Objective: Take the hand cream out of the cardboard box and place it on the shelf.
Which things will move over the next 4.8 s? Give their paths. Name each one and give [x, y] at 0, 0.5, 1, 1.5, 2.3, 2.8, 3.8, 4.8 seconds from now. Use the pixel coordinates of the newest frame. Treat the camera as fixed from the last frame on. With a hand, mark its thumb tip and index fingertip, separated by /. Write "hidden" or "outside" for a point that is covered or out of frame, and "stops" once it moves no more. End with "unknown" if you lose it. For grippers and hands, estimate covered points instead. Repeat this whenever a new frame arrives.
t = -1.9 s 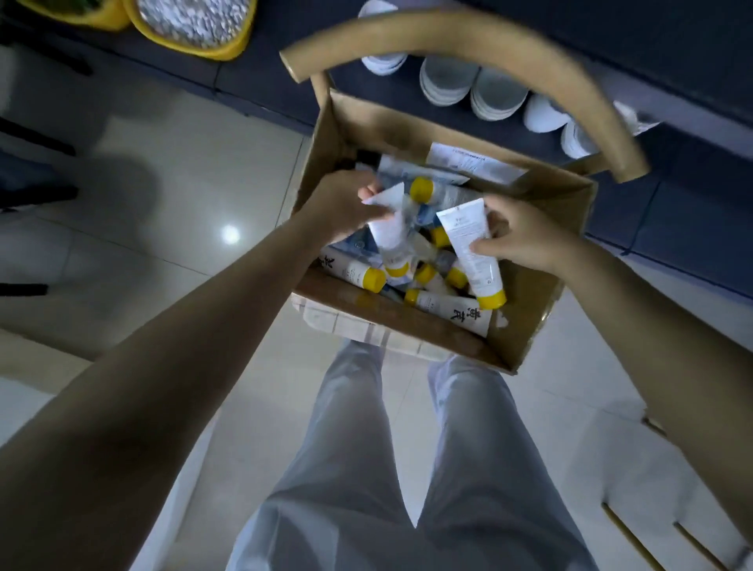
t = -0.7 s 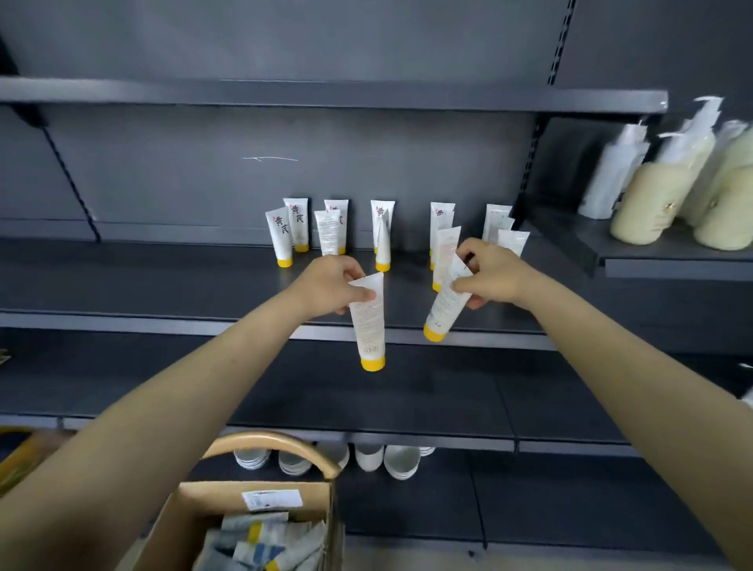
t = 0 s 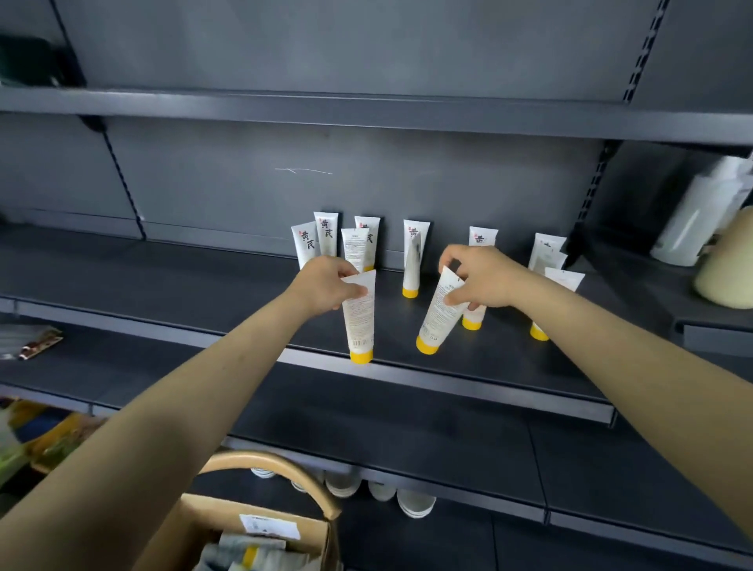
white hand cream tube with yellow cap: [360, 316] [346, 286] [349, 283] [354, 286] [354, 285] [348, 273] stops
white hand cream tube with yellow cap: [440, 312] [423, 296] [420, 294] [420, 294] [416, 291] [407, 279] stops
left hand: [365, 289]/[361, 284] [341, 257]/[339, 254] [343, 252]/[340, 246] [349, 251]/[346, 241] [358, 251]/[345, 241] [340, 263]/[335, 236] [210, 448]/[226, 394] outside
right hand: [445, 302]/[442, 276] [409, 276]/[405, 256] [414, 268]/[398, 265] [414, 266]/[397, 264] [406, 264]/[394, 259] [390, 264]/[389, 242] [288, 464]/[304, 394] outside

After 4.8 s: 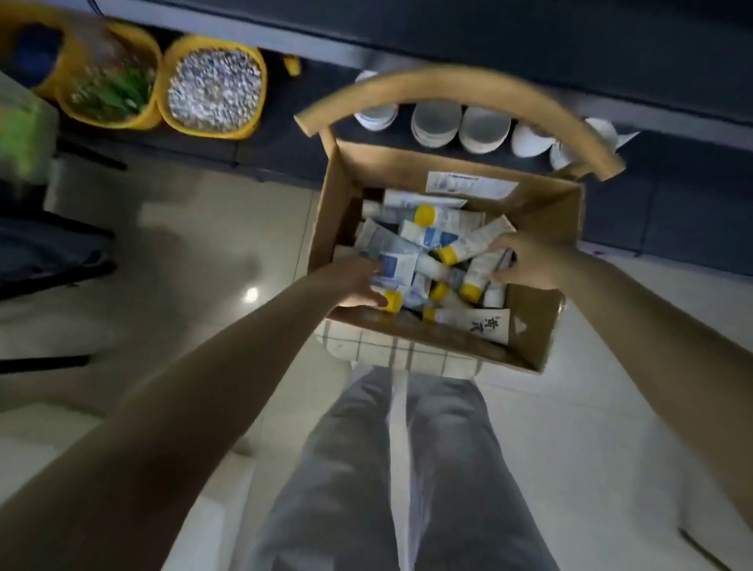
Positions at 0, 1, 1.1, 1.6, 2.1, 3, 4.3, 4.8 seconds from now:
white hand cream tube with yellow cap: [374, 295] [394, 291] [394, 291] [393, 280] [397, 279] hidden hidden hidden
white hand cream tube with yellow cap: [476, 240] [465, 249] [464, 250] [462, 251] [504, 246] hidden hidden hidden
left hand: [389, 305]/[380, 275] [384, 290]/[384, 274] [384, 289]/[383, 277] [383, 279]/[385, 262] [401, 268]/[390, 254] unknown
right hand: [489, 276]/[489, 246] [471, 241]/[481, 220] [471, 237]/[481, 219] [468, 242]/[484, 222] [506, 234]/[509, 202] unknown

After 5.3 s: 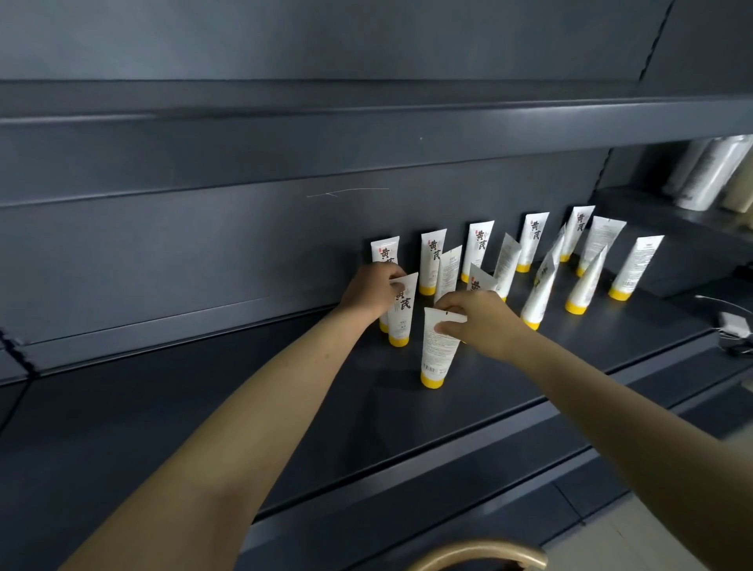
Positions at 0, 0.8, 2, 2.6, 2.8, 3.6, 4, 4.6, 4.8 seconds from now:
left hand: [400, 282]/[404, 279] [386, 283]/[388, 272] outside outside outside outside outside outside outside
right hand: [437, 322]/[432, 305] [439, 320]/[428, 295] outside outside outside outside outside outside outside

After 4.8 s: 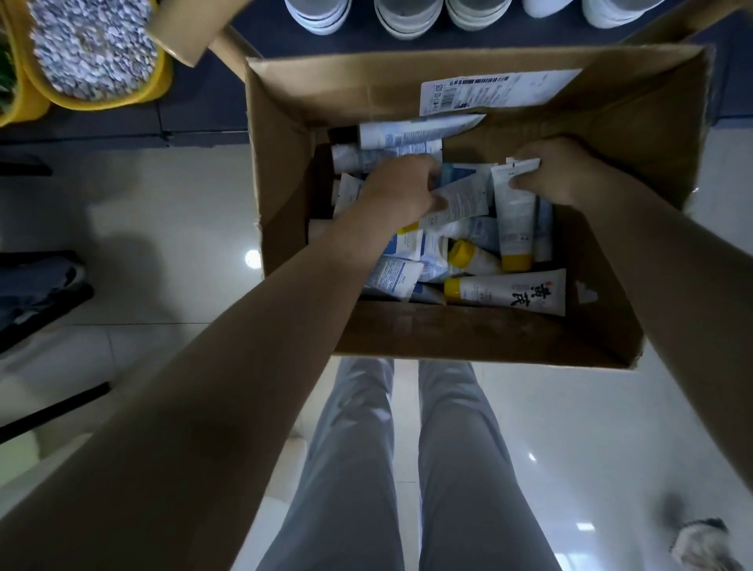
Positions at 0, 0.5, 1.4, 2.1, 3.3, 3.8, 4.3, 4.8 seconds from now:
white hand cream tube with yellow cap: [447, 205] [408, 232] hidden hidden hidden hidden hidden hidden
left hand: [450, 203]/[441, 175] [409, 254]/[405, 208] unknown
right hand: [505, 182]/[510, 152] [527, 206]/[525, 172] unknown

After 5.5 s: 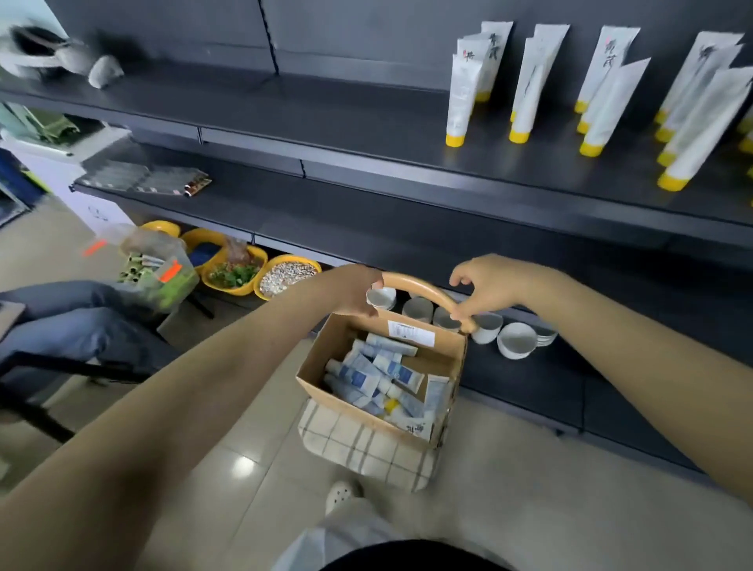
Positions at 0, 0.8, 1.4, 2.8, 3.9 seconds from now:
white hand cream tube with yellow cap: [399, 411] [399, 411] [398, 410] [371, 389] [363, 377]
white hand cream tube with yellow cap: [409, 426] [409, 426] [404, 429] [395, 434] [388, 431]
left hand: [377, 313]/[382, 287] [350, 381]/[358, 369] [387, 402]/[400, 396] [357, 394]/[356, 381] [361, 381]/[359, 371]
right hand: [448, 317]/[448, 287] [393, 396]/[403, 388] [407, 413]/[417, 406] [397, 419]/[404, 426] [395, 418]/[398, 430]

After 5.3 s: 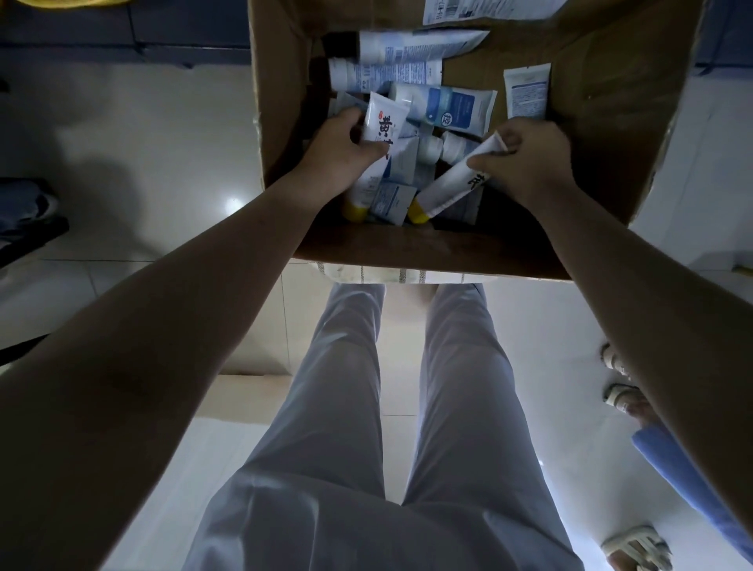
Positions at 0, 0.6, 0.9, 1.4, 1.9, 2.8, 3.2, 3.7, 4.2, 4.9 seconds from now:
white hand cream tube with yellow cap: [374, 157] [414, 121] hidden hidden hidden hidden hidden hidden hidden hidden
white hand cream tube with yellow cap: [456, 180] [681, 69] hidden hidden hidden hidden hidden hidden hidden hidden
left hand: [388, 142]/[381, 121] [439, 128]/[440, 60] unknown
right hand: [471, 155]/[490, 132] outside unknown

